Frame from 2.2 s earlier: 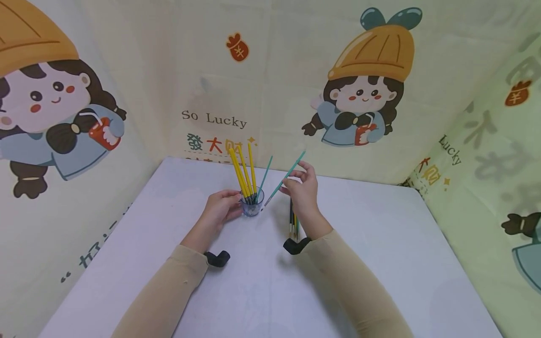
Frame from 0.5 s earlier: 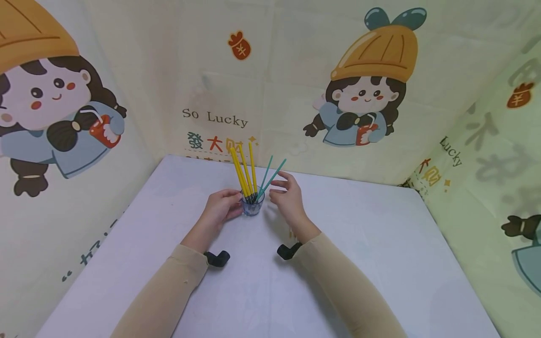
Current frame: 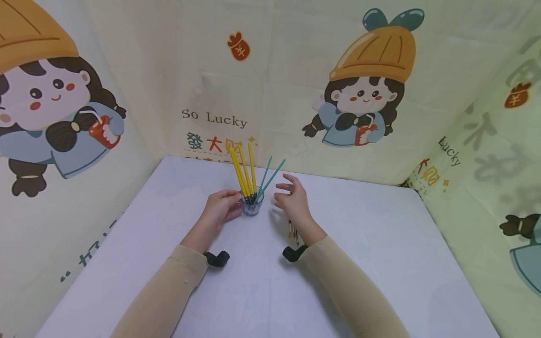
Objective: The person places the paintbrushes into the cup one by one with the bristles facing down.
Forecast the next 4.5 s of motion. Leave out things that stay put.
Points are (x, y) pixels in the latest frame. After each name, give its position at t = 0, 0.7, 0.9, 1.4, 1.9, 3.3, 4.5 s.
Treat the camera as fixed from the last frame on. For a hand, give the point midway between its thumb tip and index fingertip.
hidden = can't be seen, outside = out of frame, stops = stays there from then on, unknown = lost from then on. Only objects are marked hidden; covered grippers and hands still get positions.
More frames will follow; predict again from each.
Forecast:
right hand: (278, 183) (290, 191) (292, 193) (299, 198) (301, 203) stops

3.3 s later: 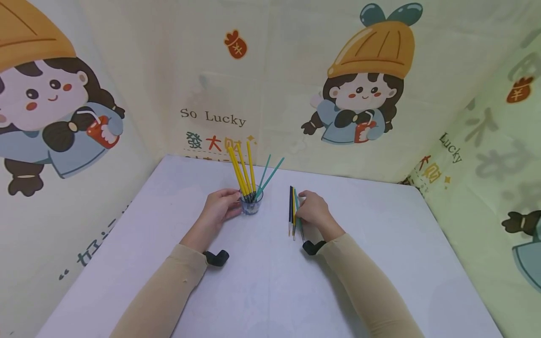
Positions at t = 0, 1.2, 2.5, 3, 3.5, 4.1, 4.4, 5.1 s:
teal paintbrush: (299, 215) (299, 213) (290, 205) (287, 194) (285, 181) (279, 178) (272, 181) (271, 181)
right hand: (299, 206) (298, 203) (295, 191) (293, 185) (289, 176) (282, 174) (274, 178) (277, 184)

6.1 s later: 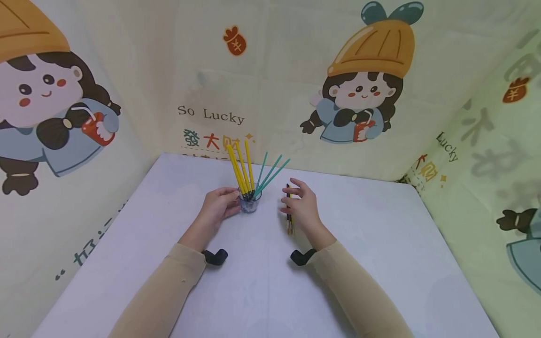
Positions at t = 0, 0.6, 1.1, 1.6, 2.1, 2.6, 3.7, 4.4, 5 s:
right hand: (286, 188) (293, 191) (296, 193) (294, 198) (292, 199) (293, 200) (296, 203) (295, 204) (295, 198)

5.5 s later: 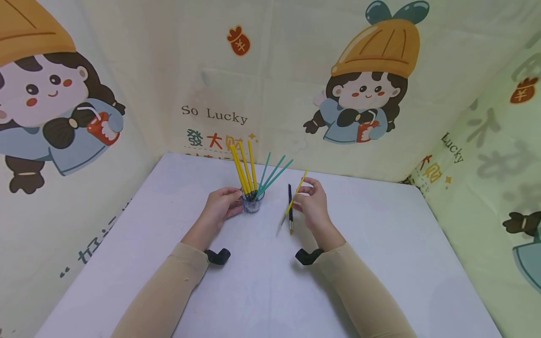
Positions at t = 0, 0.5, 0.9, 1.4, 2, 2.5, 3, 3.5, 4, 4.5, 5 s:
thin yellow paintbrush: (292, 203) (291, 191) (288, 184) (283, 178) (276, 183) stops
right hand: (298, 188) (298, 181) (295, 177) (287, 174) (280, 179) (274, 184) (281, 185) (286, 185) (294, 187) (298, 193) (298, 197)

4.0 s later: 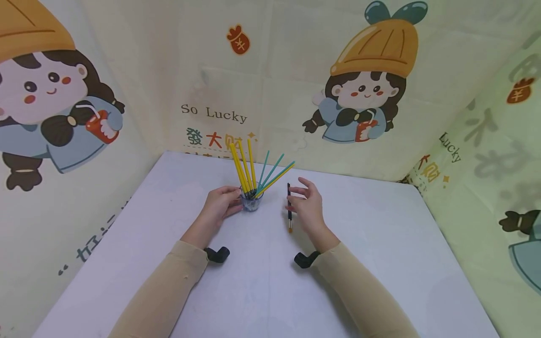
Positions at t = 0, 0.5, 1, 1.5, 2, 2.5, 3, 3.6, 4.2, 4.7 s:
right hand: (293, 186) (297, 192) (297, 196) (294, 196) (293, 198) (294, 199) (297, 201) (297, 202) (298, 200) (302, 194)

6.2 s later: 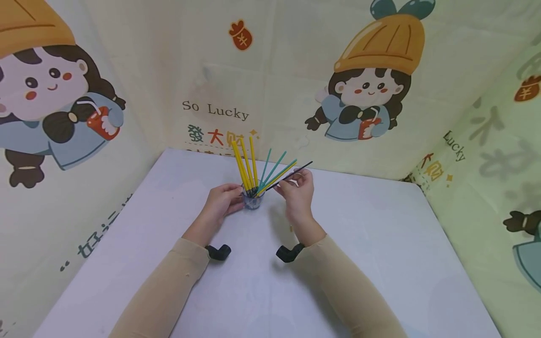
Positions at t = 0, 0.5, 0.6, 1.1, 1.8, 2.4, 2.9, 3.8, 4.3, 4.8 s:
black paintbrush: (285, 177) (279, 181) (278, 182) (275, 189) stops
right hand: (286, 177) (279, 177) (277, 178) (276, 187) (288, 189) (296, 191) (295, 192) (290, 196) (294, 197) (297, 197)

